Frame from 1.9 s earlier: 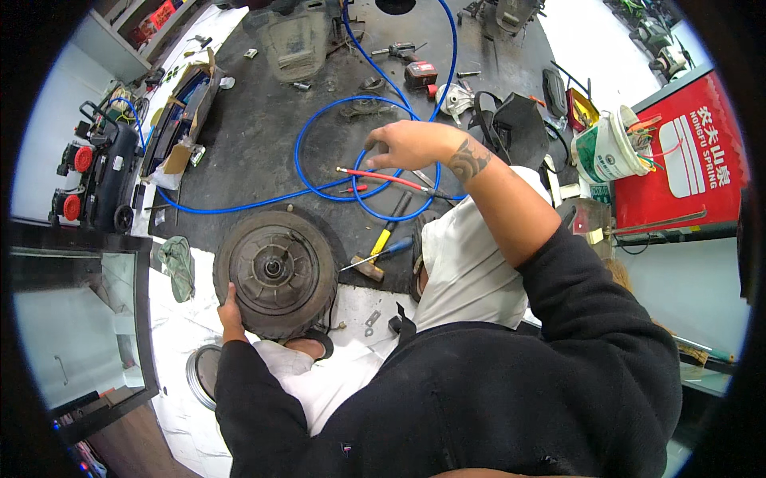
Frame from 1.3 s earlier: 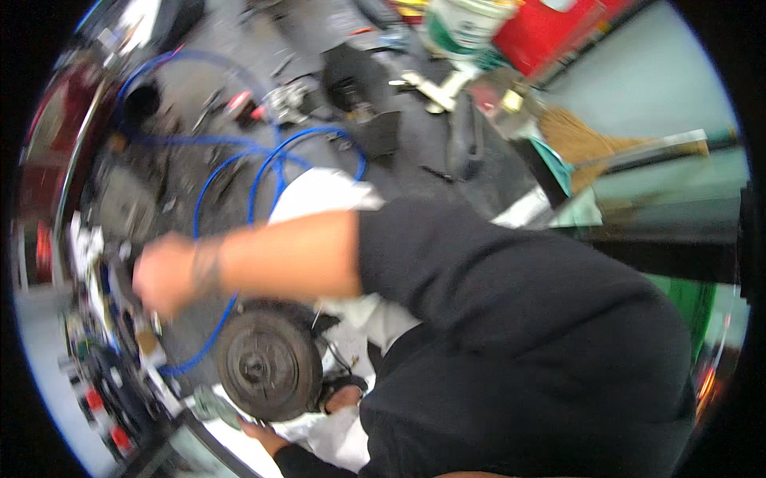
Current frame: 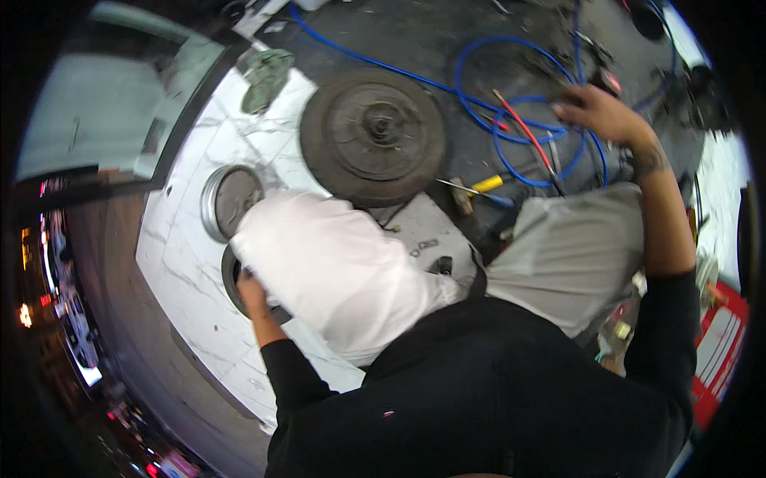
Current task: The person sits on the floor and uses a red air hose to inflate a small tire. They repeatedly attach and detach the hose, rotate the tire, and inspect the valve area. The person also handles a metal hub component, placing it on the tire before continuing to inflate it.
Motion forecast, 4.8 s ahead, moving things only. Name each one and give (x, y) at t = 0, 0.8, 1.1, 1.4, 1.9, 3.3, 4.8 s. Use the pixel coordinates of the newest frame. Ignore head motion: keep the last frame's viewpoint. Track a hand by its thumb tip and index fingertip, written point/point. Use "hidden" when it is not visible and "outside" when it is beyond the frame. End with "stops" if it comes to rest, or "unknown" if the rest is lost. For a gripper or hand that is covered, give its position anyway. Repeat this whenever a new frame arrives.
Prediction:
black tire with hub motor: (375, 131) (375, 131) (376, 124) (376, 132) (376, 132) (353, 140) (372, 141)
shiny silver drum brake plate: (618, 131) (618, 131) (618, 131) (618, 131) (618, 131) (619, 128) (424, 99)
left hand: (255, 271)/(253, 265) (320, 218)/(324, 215) (345, 132)/(322, 126) (303, 133)/(287, 119) (311, 125)/(276, 112) (293, 137)/(291, 150) (312, 89)/(290, 72)
right hand: (554, 110)/(555, 101) (500, 182)/(502, 173) (521, 180)/(527, 170) (583, 80)/(589, 90) (440, 128)/(446, 113) (597, 124)/(608, 138) (442, 103)/(445, 94)

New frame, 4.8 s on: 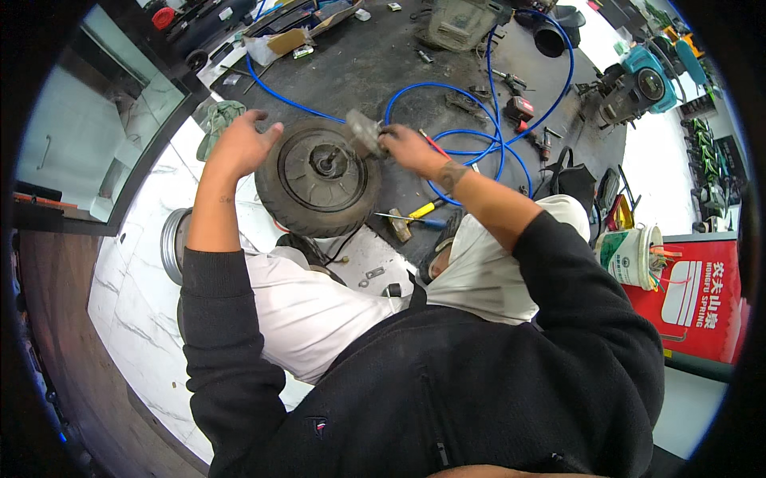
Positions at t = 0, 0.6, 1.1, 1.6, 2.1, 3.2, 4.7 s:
shiny silver drum brake plate: (365, 133) (332, 148) (329, 159) (326, 159) (329, 166) (331, 169) (369, 111)
left hand: (280, 122)/(260, 110) (279, 145)/(262, 130) (282, 156)/(267, 137) (284, 158)/(267, 138) (290, 149)/(273, 129) (314, 156)/(298, 155) (342, 115)/(327, 121)
right hand: (379, 138)/(381, 132) (347, 164)/(348, 144) (333, 181)/(342, 159) (312, 181)/(327, 180) (343, 175)/(357, 146) (318, 184)/(338, 161) (427, 94)/(433, 100)

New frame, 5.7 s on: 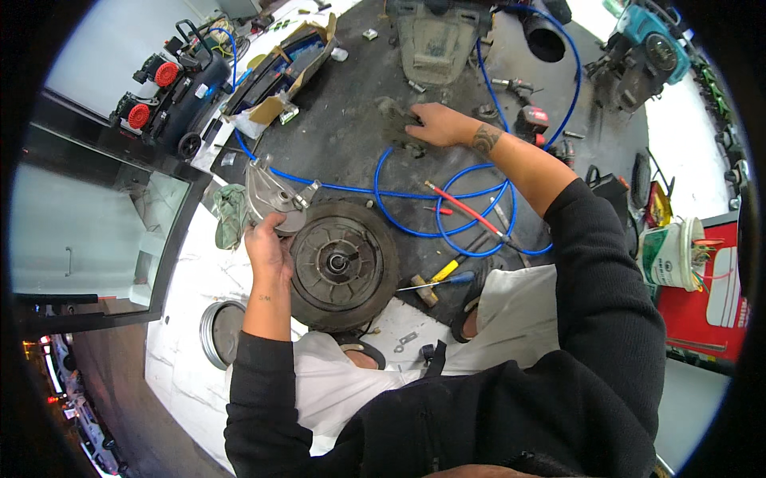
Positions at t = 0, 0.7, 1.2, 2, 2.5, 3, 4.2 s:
shiny silver drum brake plate: (275, 201) (313, 184) (306, 194) (310, 192) (290, 208) (293, 271) (303, 286)
dirty dark drum brake plate: (402, 125) (374, 188) (355, 203) (379, 215) (399, 160) (426, 251) (427, 265)
left hand: (278, 213)/(276, 205) (310, 207)/(308, 190) (319, 238)/(287, 197) (310, 232)/(293, 202) (232, 207)/(274, 181) (251, 221)/(275, 231) (281, 234)/(300, 248)
right hand: (408, 131)/(416, 123) (374, 152)/(373, 166) (349, 167)/(363, 174) (369, 162)/(378, 188) (419, 112)/(395, 120) (409, 194)/(398, 202) (401, 215)/(393, 226)

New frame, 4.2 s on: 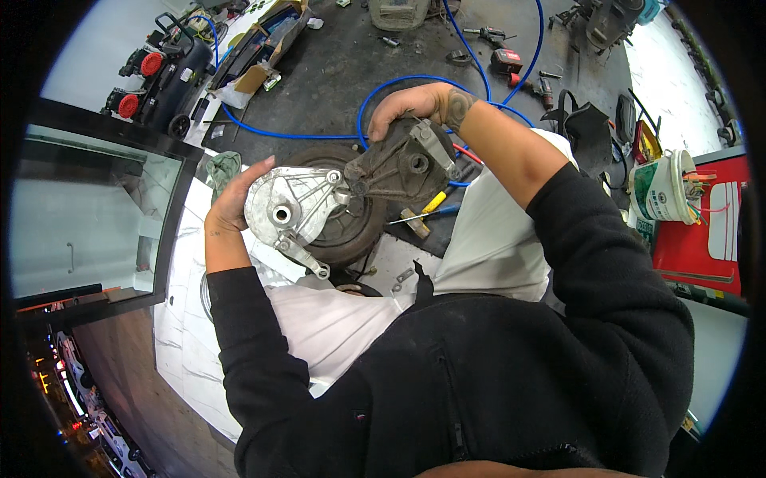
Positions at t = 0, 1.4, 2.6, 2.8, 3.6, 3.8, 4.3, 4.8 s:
shiny silver drum brake plate: (291, 208) (299, 144) (289, 122) (292, 118) (269, 110) (279, 109) (280, 114) (279, 107)
dirty dark drum brake plate: (403, 165) (341, 85) (332, 110) (334, 105) (332, 80) (327, 87) (327, 80) (332, 70)
left hand: (268, 159)/(287, 172) (262, 130)/(291, 126) (299, 133)/(298, 135) (294, 138)/(297, 130) (285, 130)/(262, 126) (289, 132)/(272, 123) (252, 148)/(271, 109) (244, 144)/(274, 103)
right hand: (376, 129)/(371, 141) (369, 53)/(349, 66) (323, 107)/(334, 106) (321, 131)/(335, 102) (352, 150)/(337, 47) (355, 162)/(330, 51) (354, 150)/(331, 50) (354, 129)/(332, 47)

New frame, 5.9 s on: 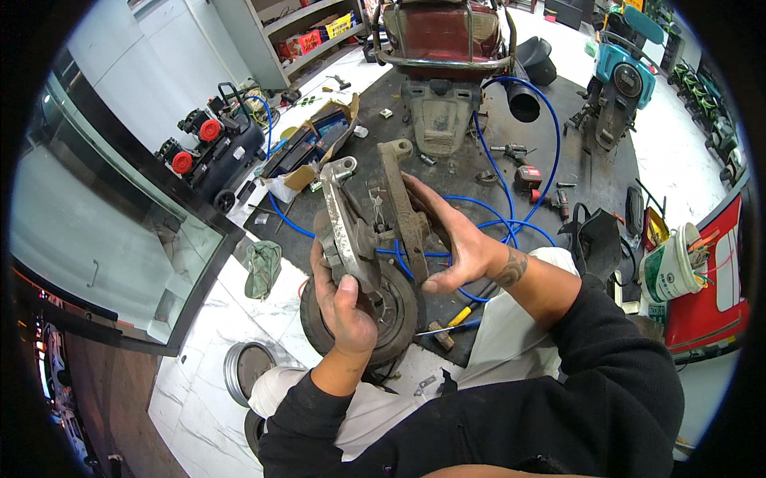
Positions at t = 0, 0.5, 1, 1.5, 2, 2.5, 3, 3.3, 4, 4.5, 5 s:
shiny silver drum brake plate: (348, 233) (347, 225) (349, 223) (351, 226) (351, 227) (343, 226) (349, 233) (350, 229) (345, 233) (332, 276) (370, 285)
dirty dark drum brake plate: (406, 212) (395, 208) (389, 203) (387, 207) (385, 211) (395, 196) (401, 199) (404, 196) (395, 187) (474, 233) (484, 184)
left hand: (345, 278)/(328, 228) (348, 267)/(328, 226) (340, 254)/(337, 220) (336, 255)/(335, 223) (342, 247)/(341, 220) (316, 247)/(340, 226) (335, 252)/(339, 226) (341, 254)/(342, 224) (312, 227)/(335, 214) (312, 265)/(320, 263) (353, 278)/(365, 279)
right hand: (426, 291)/(405, 175) (416, 286)/(397, 180) (410, 272)/(394, 181) unknown

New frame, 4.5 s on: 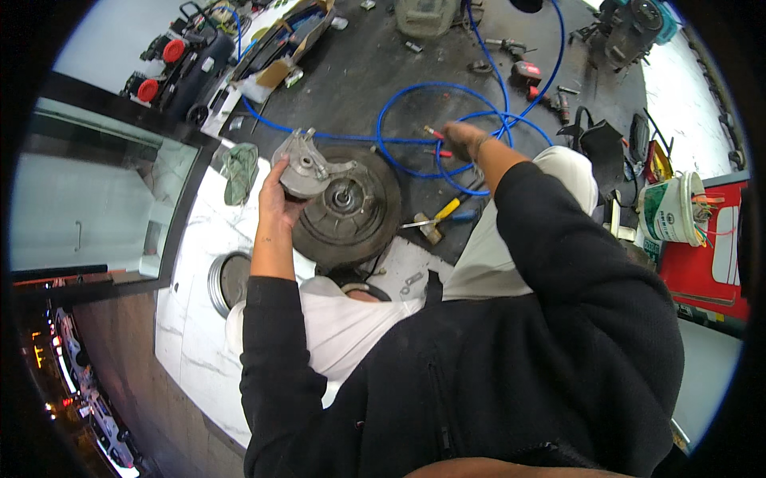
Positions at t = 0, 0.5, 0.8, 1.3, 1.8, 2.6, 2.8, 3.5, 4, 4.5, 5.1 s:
shiny silver drum brake plate: (304, 166) (348, 173) (352, 179) (354, 184) (360, 184) (349, 189) (349, 190) (345, 195) (347, 191) stops
dirty dark drum brake plate: (464, 124) (476, 75) stops
left hand: (281, 157)/(292, 155) (328, 167)/(343, 168) (286, 160)/(268, 157) (242, 192)/(233, 186) (249, 183)/(240, 171) (345, 206)/(311, 169) (356, 219)/(321, 182) (304, 214)/(274, 196) (302, 203)/(277, 221) stops
right hand: (439, 122)/(439, 138) (351, 182)/(370, 170) (352, 189)/(378, 175) (360, 196)/(366, 159) (352, 194)/(386, 192) (382, 210)/(372, 171) (384, 202)/(356, 163) (382, 192)/(353, 170) (366, 220)/(378, 185) (373, 220)/(382, 196) (375, 213)/(386, 194)

